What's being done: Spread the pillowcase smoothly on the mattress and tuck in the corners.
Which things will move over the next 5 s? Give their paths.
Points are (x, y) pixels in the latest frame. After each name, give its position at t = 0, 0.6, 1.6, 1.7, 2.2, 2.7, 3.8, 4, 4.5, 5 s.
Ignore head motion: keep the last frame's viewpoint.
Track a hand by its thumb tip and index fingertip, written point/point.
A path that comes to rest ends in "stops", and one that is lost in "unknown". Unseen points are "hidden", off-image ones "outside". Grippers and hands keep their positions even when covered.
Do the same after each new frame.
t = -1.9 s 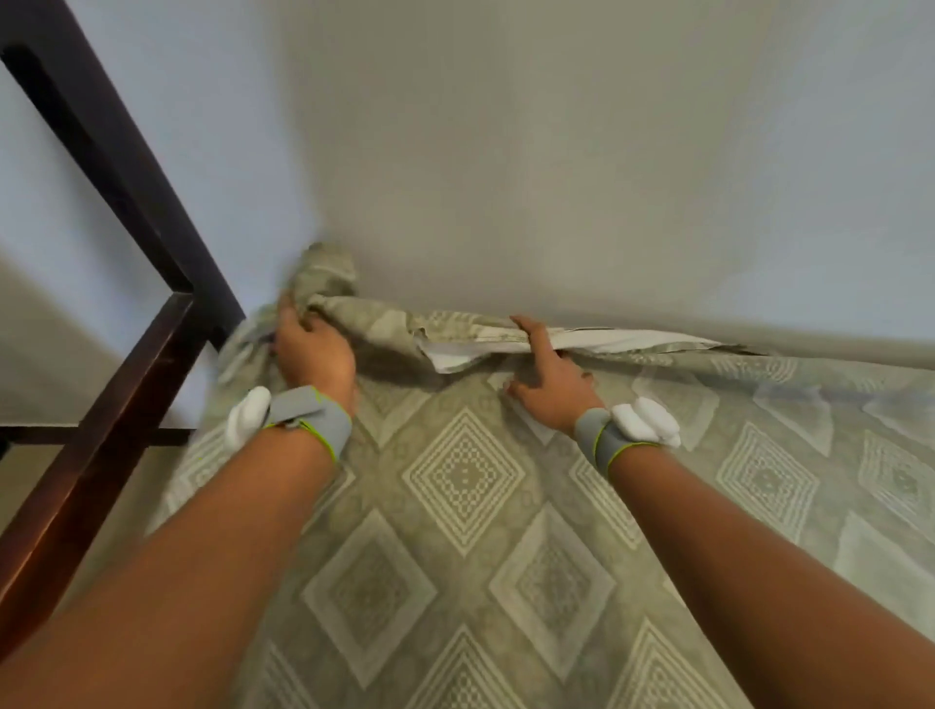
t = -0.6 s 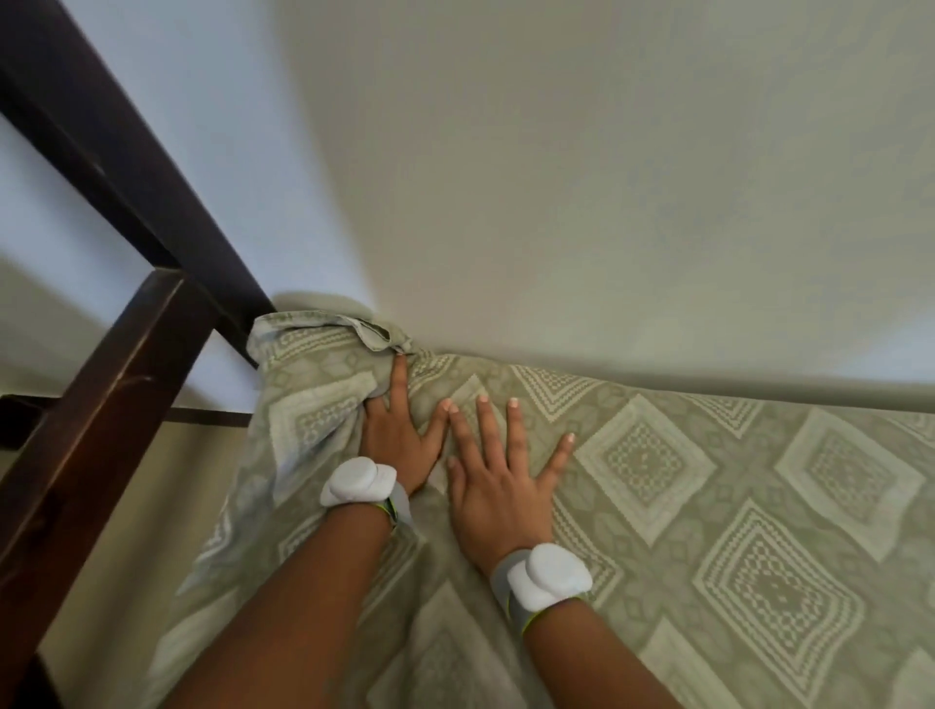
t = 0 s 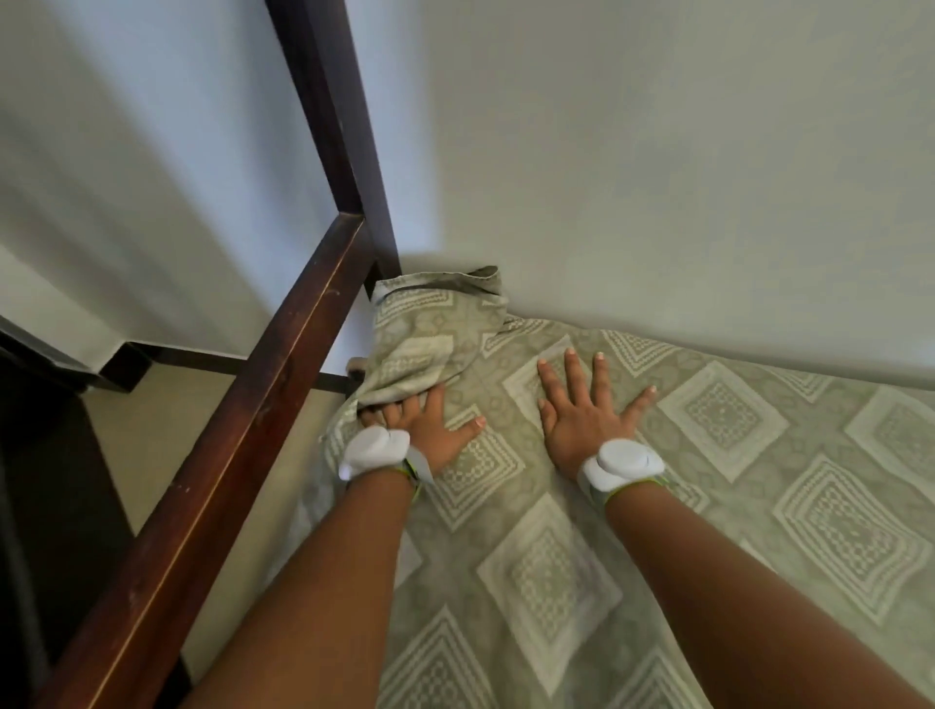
green diamond-patterned bed sheet: (614, 556) (687, 511) (573, 579) (561, 578) (559, 572) (558, 569) (549, 541) (555, 541) (551, 542) (511, 466)
left hand: (480, 422)/(441, 377) (447, 481)/(469, 458) (363, 410)/(339, 413) (386, 436)/(382, 435) (425, 420)/(370, 435) (365, 443)/(363, 440) (400, 370)/(362, 355) (405, 370)/(336, 336) (443, 373)/(386, 359) (431, 381)/(379, 361)
right hand: (547, 397)/(547, 357) (398, 397)/(460, 377) (484, 408)/(517, 426) (488, 409)/(515, 425) (484, 397)/(505, 417) (483, 396)/(503, 421) (469, 435)/(516, 425) (469, 433)/(517, 424) (470, 430)/(514, 415) (395, 278)/(396, 252)

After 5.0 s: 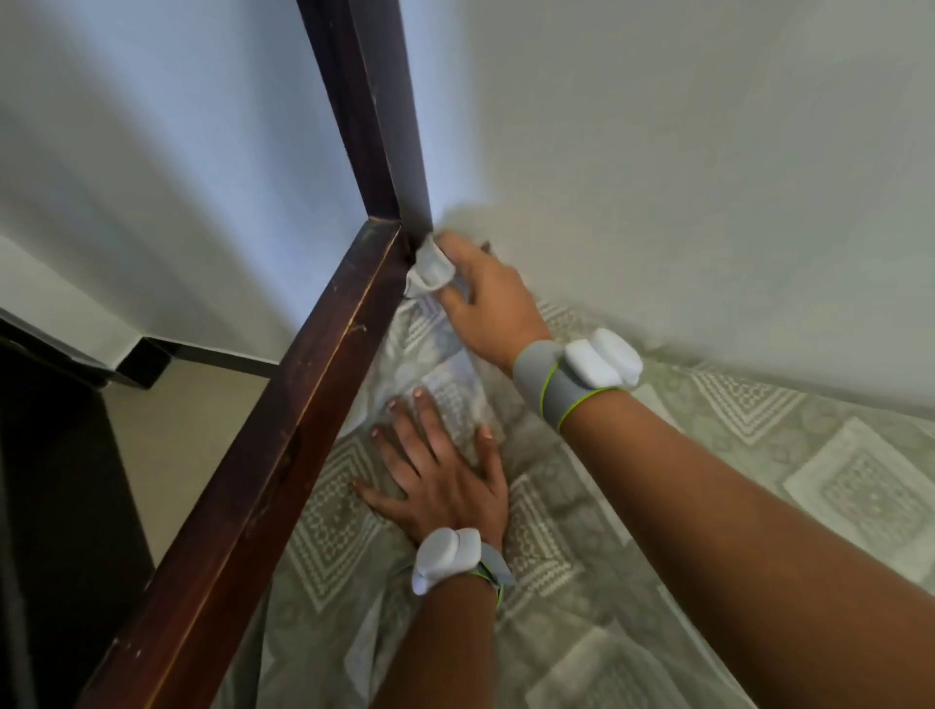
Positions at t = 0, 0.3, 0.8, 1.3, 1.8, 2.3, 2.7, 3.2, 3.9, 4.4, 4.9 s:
green diamond-patterned bed sheet: (584, 556) (643, 437) (560, 551) (554, 537) (562, 575) (642, 496) (560, 534) (587, 528) (572, 535) (651, 494) (581, 561)
left hand: (480, 427)/(417, 397) (482, 446)/(418, 402) (484, 437)/(424, 402) (482, 431)/(425, 400) (481, 441)/(433, 421) (415, 334)/(409, 360) (484, 431)/(427, 405) (482, 433)/(422, 402) (480, 430)/(421, 400) (448, 431)/(413, 419) (474, 430)/(420, 404)
right hand: (442, 300)/(443, 264) (456, 370)/(460, 317) (426, 368)/(423, 363) (459, 339)/(467, 342) (410, 384)/(411, 377) (387, 388)/(392, 380) (439, 339)/(447, 337) (527, 348)/(547, 351) (439, 355)/(448, 352) (422, 381)/(426, 363) (433, 357)/(438, 348)

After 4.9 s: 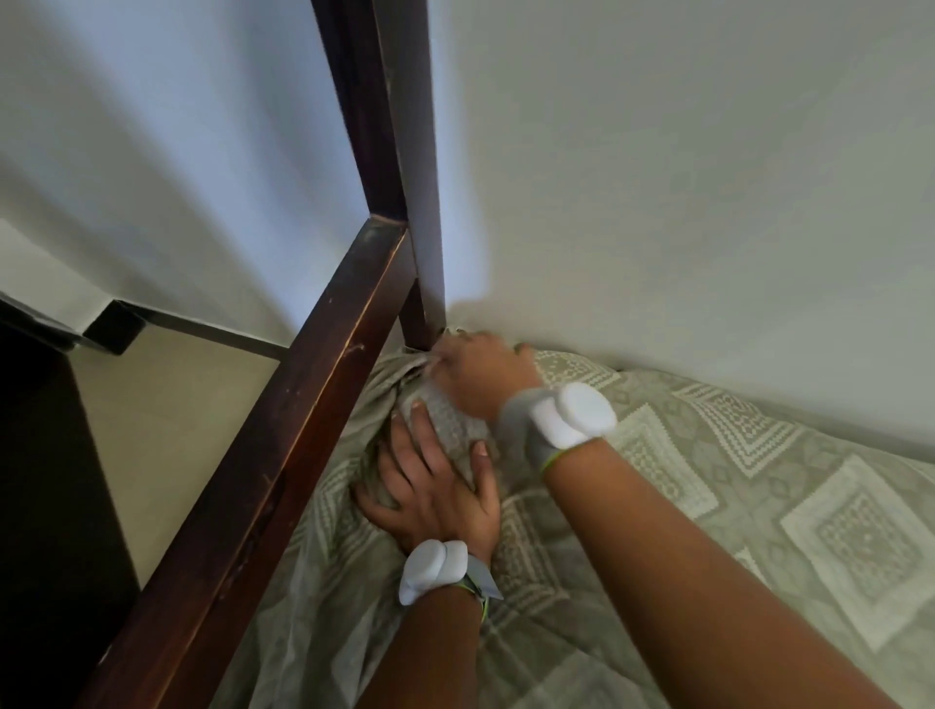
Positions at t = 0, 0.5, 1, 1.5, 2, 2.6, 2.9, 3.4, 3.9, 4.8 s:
green diamond-patterned bed sheet: (570, 585) (707, 587) outside outside outside outside outside hidden hidden hidden
left hand: (468, 444)/(412, 411) (474, 439)/(417, 408) outside/(399, 624) outside outside unknown
right hand: (428, 363)/(434, 350) (527, 532)/(534, 468) outside/(535, 638) outside outside outside outside unknown

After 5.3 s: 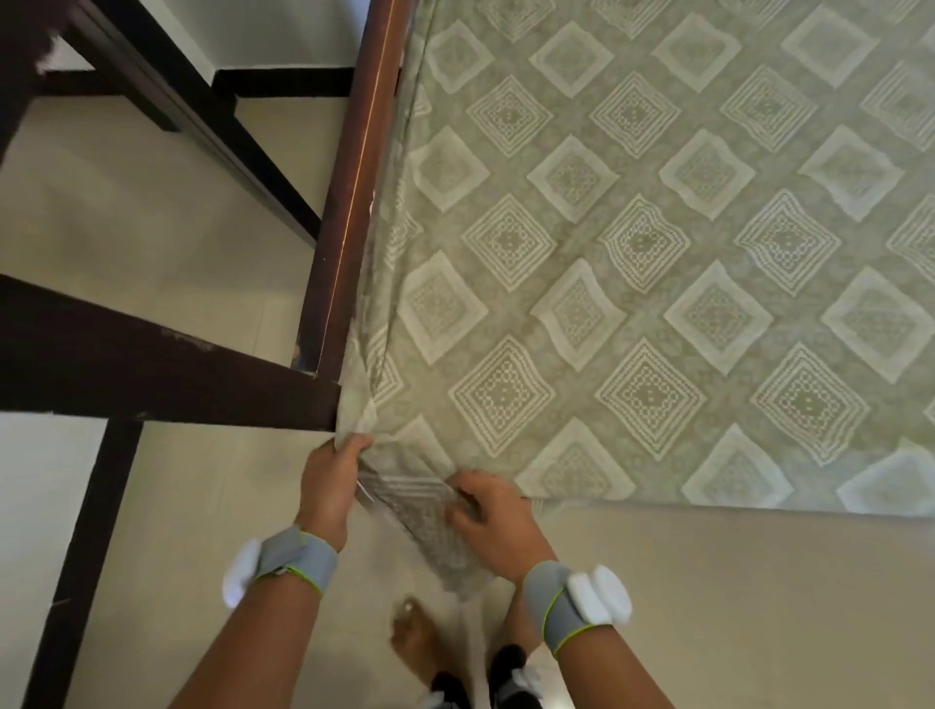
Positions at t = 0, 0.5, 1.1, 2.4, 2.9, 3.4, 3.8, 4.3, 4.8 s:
green diamond-patterned bed sheet: (650, 256) (635, 247) (628, 246) (647, 231) (670, 235) (653, 256) (701, 217) (804, 238) (889, 232)
left hand: (369, 441)/(369, 444) (450, 418)/(440, 393) (407, 364)/(381, 357) (395, 387)/(427, 373) (411, 427)/(427, 429) (416, 453)/(427, 454) (515, 395)/(516, 385) (585, 375)/(559, 328) (714, 401)/(681, 343)
right hand: (438, 512)/(430, 505) (496, 432)/(479, 431) (469, 396)/(462, 420) (507, 391)/(495, 417) (518, 458)/(503, 453) (518, 466)/(510, 460) (643, 435)/(616, 440) (725, 443)/(702, 460) (818, 476)/(814, 499)

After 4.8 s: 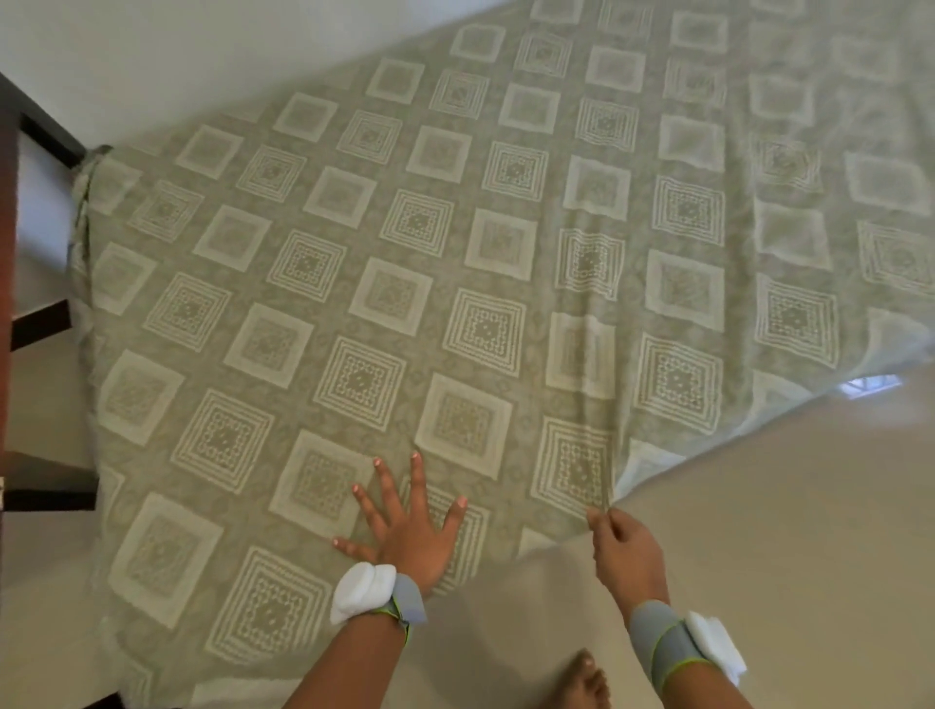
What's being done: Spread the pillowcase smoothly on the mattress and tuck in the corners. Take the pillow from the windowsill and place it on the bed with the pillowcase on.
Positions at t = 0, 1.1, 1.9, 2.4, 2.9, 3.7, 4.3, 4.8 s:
green diamond-patterned bed sheet: (511, 285) (654, 202) (608, 125) stops
left hand: (462, 495)/(414, 452) (648, 427)/(623, 413) outside unknown
right hand: (590, 507)/(592, 535) (776, 427)/(761, 446) unknown

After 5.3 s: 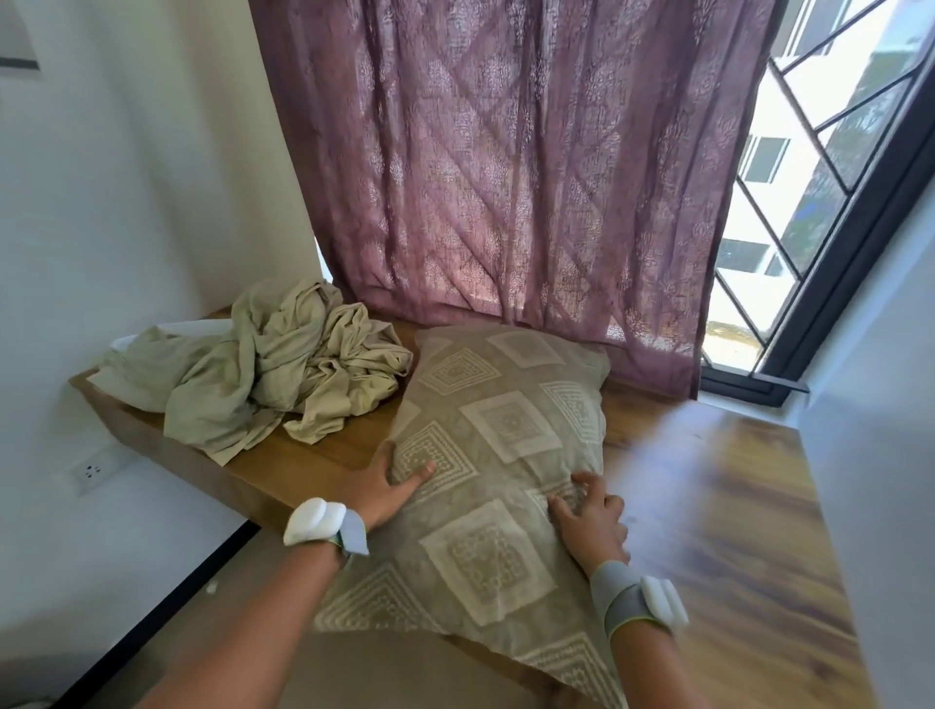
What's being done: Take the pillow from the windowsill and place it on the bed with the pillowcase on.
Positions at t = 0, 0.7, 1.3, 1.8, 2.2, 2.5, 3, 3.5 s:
green diamond-patterned pillow: (489, 497) (491, 532) (339, 537) hidden hidden hidden hidden hidden
left hand: (434, 457)/(393, 444) (448, 465)/(410, 461) (101, 419)/(110, 421) unknown
right hand: (554, 495)/(573, 483) (551, 473)/(585, 475) (448, 417)/(465, 405) unknown

